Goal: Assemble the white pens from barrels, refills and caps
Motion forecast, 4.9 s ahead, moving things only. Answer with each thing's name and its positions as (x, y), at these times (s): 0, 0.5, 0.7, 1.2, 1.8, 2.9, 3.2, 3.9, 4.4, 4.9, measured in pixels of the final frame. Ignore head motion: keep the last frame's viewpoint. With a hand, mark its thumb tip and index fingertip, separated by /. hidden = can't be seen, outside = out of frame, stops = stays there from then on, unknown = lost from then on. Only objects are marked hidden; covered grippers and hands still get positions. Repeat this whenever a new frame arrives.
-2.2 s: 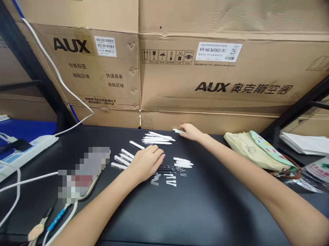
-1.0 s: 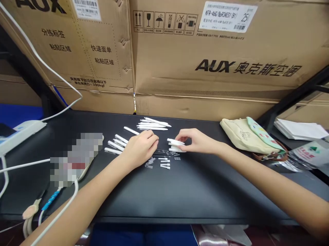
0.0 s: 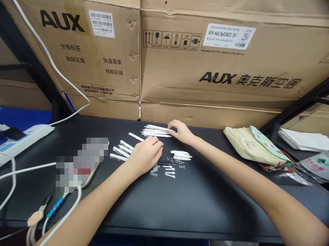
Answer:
white pen barrel: (157, 128) (162, 149) (167, 152) (168, 163) (167, 166) (158, 170) (157, 169) (156, 159) stops
short white pen grip section: hidden hidden hidden hidden hidden (186, 145) (192, 139) (183, 151) stops
left hand: (161, 148)/(162, 148) (169, 149)/(170, 150) (175, 152)/(172, 155) (176, 164)/(174, 161) (178, 165)/(175, 164) (174, 155)/(177, 148) (173, 155)/(176, 149) (171, 151)/(173, 145) (171, 152)/(174, 147) (171, 153)/(175, 148)
right hand: (167, 130)/(168, 131) (171, 143)/(177, 146) (174, 147)/(177, 149) (177, 162)/(176, 158) (178, 166)/(174, 157) (186, 143)/(187, 141) (192, 138)/(193, 137) (182, 147)/(181, 149) (182, 149)/(181, 148) (180, 155)/(180, 151)

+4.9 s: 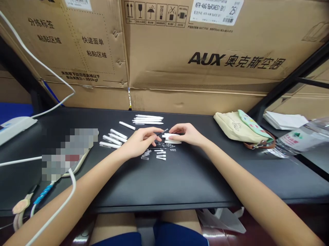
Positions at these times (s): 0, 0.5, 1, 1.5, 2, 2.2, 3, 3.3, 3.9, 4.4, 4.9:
white pen barrel: (145, 143) (145, 142) (146, 142) (145, 142) (145, 141) (145, 141) (148, 141) (147, 136) (147, 136) (149, 140) (132, 128)
thin black pen refill: (160, 135) (160, 134) (161, 134) (160, 134) (161, 134) (161, 134) (162, 139) (160, 131) (160, 131) (164, 140) (155, 136)
left hand: (159, 136)/(163, 132) (159, 136)/(163, 132) (159, 135)/(163, 132) (160, 137)/(164, 133) (160, 136)/(164, 132) (160, 136)/(164, 132) (163, 141)/(166, 140) (160, 134)/(160, 133) (160, 134)/(160, 132) (166, 145)/(163, 140) (140, 113)/(134, 119)
right hand: (169, 139)/(170, 136) (169, 139)/(169, 135) (170, 138)/(168, 134) (173, 147)/(166, 134) (172, 136)/(172, 130) (176, 156)/(180, 153) (168, 138)/(168, 138) (174, 135)/(175, 135) (172, 151)/(174, 152) (168, 139)/(168, 139) (167, 139)/(170, 140)

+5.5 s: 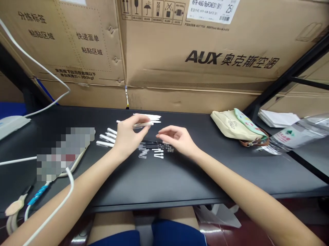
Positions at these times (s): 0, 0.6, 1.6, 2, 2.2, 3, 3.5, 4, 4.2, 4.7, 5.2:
white pen barrel: (142, 124) (143, 123) (124, 129) (118, 131) stops
small white pen plunger: hidden hidden hidden hidden (165, 143) (157, 152) (158, 152) hidden hidden hidden hidden
small clear pen clicker piece: hidden hidden hidden hidden (151, 139) (146, 151) (145, 152) hidden hidden hidden hidden
white pen barrel: hidden hidden hidden hidden hidden (142, 122) (142, 122) (146, 121) (147, 121) (148, 128) (148, 142)
left hand: (150, 125)/(150, 124) (149, 129)/(158, 134) (133, 126)/(136, 126) (158, 142)/(161, 144) (152, 141)/(152, 142) (144, 154)/(143, 154) (147, 151)/(144, 152) (139, 126)/(139, 130) (139, 125)/(139, 129) (149, 130)/(153, 127) (159, 141)/(158, 151)
right hand: (161, 136)/(158, 135) (162, 135)/(159, 130) (162, 134)/(159, 131) (158, 140)/(160, 141) (162, 135)/(171, 137) (160, 153)/(161, 156) (159, 150)/(160, 153) (156, 124)/(155, 122) (154, 125)/(153, 125) (155, 127)/(160, 128) (160, 140)/(159, 136)

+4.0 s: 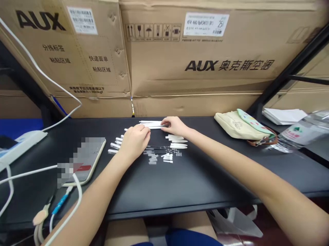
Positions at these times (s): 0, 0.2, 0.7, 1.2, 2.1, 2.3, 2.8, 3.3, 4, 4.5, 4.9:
white pen barrel: (153, 127) (154, 127) (159, 134) (159, 147) (160, 148) (156, 151) (151, 154) (148, 154) (144, 150) (145, 148) (145, 148)
thin black pen refill: hidden hidden hidden hidden hidden hidden (166, 142) (164, 137) (161, 134) (162, 138) (162, 137)
left hand: (148, 133)/(148, 136) (148, 132)/(148, 135) (159, 136)/(162, 133) (170, 146)/(168, 156) (170, 147)/(168, 156) (169, 146)/(169, 155) (169, 143)/(170, 147) (164, 142)/(169, 135) (160, 137)/(163, 132) (164, 140)/(166, 137) (164, 141)/(166, 136)
right hand: (163, 129)/(161, 128) (160, 130)/(160, 130) (165, 132)/(169, 133) (171, 145)/(168, 140) (173, 145)/(169, 138) (173, 142)/(171, 140) (178, 130)/(177, 125) (181, 122)/(181, 123) (177, 132)/(177, 133) stops

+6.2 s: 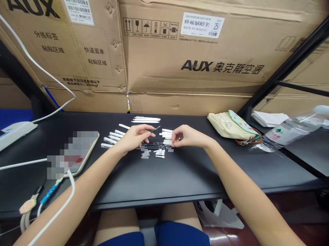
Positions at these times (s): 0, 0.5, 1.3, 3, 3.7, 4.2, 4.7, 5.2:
white pen barrel: (138, 137) (143, 139) (133, 129) (129, 128) (120, 130) stops
thin black pen refill: (154, 130) (159, 135) (150, 143) (151, 143) (151, 143) hidden hidden hidden
small white pen plunger: hidden hidden hidden (158, 131) (157, 151) (159, 150) hidden hidden
left hand: (153, 133)/(155, 130) (160, 141)/(157, 140) (138, 118)/(139, 117) (135, 128)/(135, 130) (147, 153)/(147, 153) (149, 145)/(147, 146) (141, 129)/(141, 132) (143, 129)/(146, 122)
right hand: (172, 146)/(174, 146) (165, 133)/(166, 133) (158, 145)/(159, 149) (159, 132)/(161, 133) (160, 151)/(160, 153) (158, 146)/(159, 147) (154, 126)/(152, 123) (150, 124)/(152, 124)

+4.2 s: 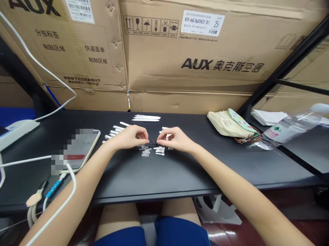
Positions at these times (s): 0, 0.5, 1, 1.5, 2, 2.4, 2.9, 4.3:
white pen barrel: (142, 120) (145, 120) (146, 120) (147, 140) (148, 141) (146, 143) (142, 143) (133, 138)
short white pen grip section: hidden hidden hidden hidden hidden (171, 127) (172, 119) (168, 128)
thin black pen refill: hidden hidden hidden hidden hidden (161, 134) (158, 129) (145, 124)
left hand: (150, 143)/(148, 143) (142, 127)/(142, 130) (143, 127)/(146, 121) (160, 138)/(158, 145) (161, 141)/(159, 145) (160, 139)/(160, 143) (157, 137)/(161, 128) (147, 127)/(148, 122)
right hand: (158, 143)/(159, 144) (154, 124)/(152, 121) (151, 122)/(152, 122) (165, 140)/(162, 134) (165, 139)/(163, 135) (170, 131)/(169, 127) (173, 119)/(174, 117) (173, 142)/(175, 141)

